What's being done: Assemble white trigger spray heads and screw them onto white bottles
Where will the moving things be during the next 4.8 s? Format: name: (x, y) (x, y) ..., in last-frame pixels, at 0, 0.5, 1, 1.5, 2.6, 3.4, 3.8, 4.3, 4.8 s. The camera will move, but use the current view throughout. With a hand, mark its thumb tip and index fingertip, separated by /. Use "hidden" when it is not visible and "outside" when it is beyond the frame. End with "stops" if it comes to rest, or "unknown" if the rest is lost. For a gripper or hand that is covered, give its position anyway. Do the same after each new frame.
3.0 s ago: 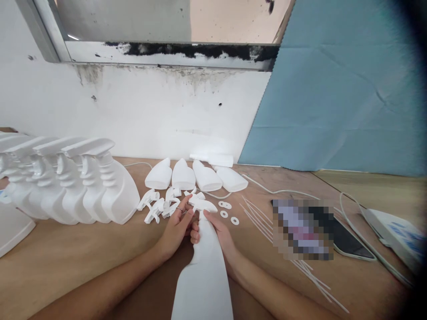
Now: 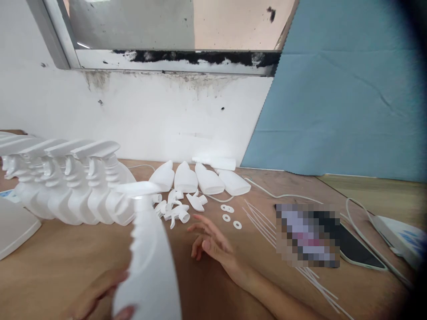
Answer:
white trigger spray head: (177, 213) (177, 213) (177, 213) (182, 212) (199, 241) (202, 243) stops
small white ring gasket: (226, 218) (226, 218) (225, 218) hidden (204, 239) hidden hidden hidden hidden
right hand: (205, 239)/(196, 216) (197, 243)/(192, 228) (219, 230)/(214, 218) (215, 240)/(199, 235) (215, 243)/(201, 232) (210, 250)/(200, 240) (211, 248)/(201, 239) (211, 252)/(201, 241) (268, 214)/(263, 215)

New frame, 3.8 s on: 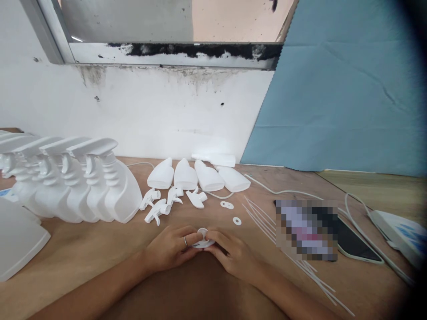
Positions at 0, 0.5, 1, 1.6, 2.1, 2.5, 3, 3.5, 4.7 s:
white trigger spray head: (202, 241) (202, 241) (202, 239) (203, 240) (205, 242) (209, 248) (210, 249) (210, 249) (203, 239)
thin translucent dip tube: hidden hidden hidden (280, 192) (265, 196) (268, 216) (282, 222) (283, 225) (196, 193)
left hand: (199, 249)/(208, 238) (199, 248)/(205, 240) (197, 246)/(205, 233) (196, 247)/(206, 230) (200, 250)/(211, 230) (204, 255)/(216, 235) (205, 255)/(217, 237) (204, 255)/(217, 235) (204, 250)/(206, 224)
right hand: (211, 245)/(201, 236) (211, 249)/(201, 238) (267, 210)/(263, 211) (286, 188)/(276, 183) (234, 213)/(228, 218) (226, 227)/(220, 232) (226, 230)/(220, 237) (226, 231)/(220, 237) (208, 245)/(206, 227)

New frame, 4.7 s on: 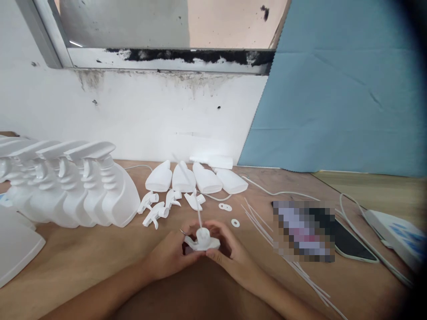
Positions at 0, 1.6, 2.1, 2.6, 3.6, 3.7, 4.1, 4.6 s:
white trigger spray head: (202, 242) (306, 202) (346, 195) (333, 199) (222, 187) (214, 186) (204, 199) (198, 204)
white plastic bottle: (213, 162) hidden (190, 198) (182, 216) (215, 271) (216, 268) (208, 274) (201, 274)
thin translucent dip tube: (194, 196) (263, 164) (280, 170) (267, 186) hidden hidden hidden hidden
right hand: (207, 248)/(205, 229) (300, 198)/(305, 197) (344, 193)/(347, 195) (326, 199)/(345, 193) (233, 193)/(221, 184) (221, 195)/(218, 193) (211, 202)/(198, 211) (205, 213)/(191, 221)

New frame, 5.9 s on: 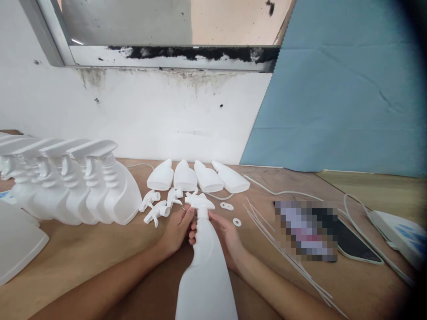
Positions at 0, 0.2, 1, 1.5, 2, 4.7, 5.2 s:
white plastic bottle: (206, 274) (207, 274) (208, 274) (209, 275) (214, 276) (31, 239) (31, 239)
white trigger spray head: (155, 212) (155, 212) (155, 212) (155, 212) (155, 212) (155, 212) (182, 227)
small white ring gasket: (237, 222) (237, 222) (237, 222) (237, 222) (237, 222) (237, 222) (224, 224)
left hand: (195, 207)/(193, 225) (196, 207)/(194, 225) (195, 208)/(195, 219) (198, 209)/(196, 221) (194, 208)/(199, 222) (129, 272)/(140, 260) (186, 250)/(193, 239)
right hand: (207, 210)/(194, 221) (206, 211)/(193, 221) (207, 211)/(195, 218) (209, 210)/(199, 220) (215, 206)/(201, 217) (214, 226)/(207, 224) (226, 225)/(215, 214)

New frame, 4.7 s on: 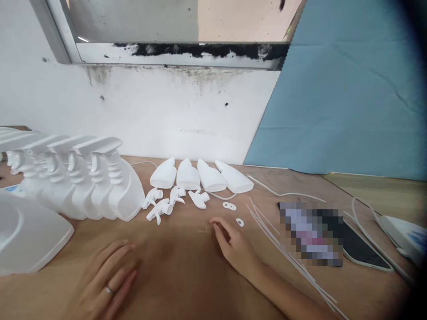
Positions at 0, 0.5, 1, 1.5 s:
white trigger spray head: (158, 210) (185, 226) (207, 235) (208, 244)
small white ring gasket: (240, 222) (227, 224) (222, 225) (213, 239)
left hand: (132, 268)/(143, 257) (188, 249)/(195, 238) (206, 237)/(212, 227) (209, 249)/(214, 237)
right hand: (217, 226)/(210, 223) (229, 225)/(218, 214) (222, 225)/(221, 225) (224, 248)/(211, 244)

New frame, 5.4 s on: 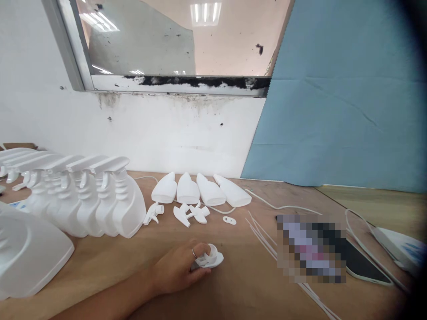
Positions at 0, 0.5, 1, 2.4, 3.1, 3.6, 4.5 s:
thin translucent dip tube: hidden hidden hidden hidden (266, 217) (241, 210) (237, 211)
left hand: (207, 272)/(210, 259) (207, 272)/(209, 261) (206, 271)/(213, 257) (207, 273)/(216, 246) (207, 274)/(218, 252) (209, 276)/(219, 250) (182, 217)/(185, 207)

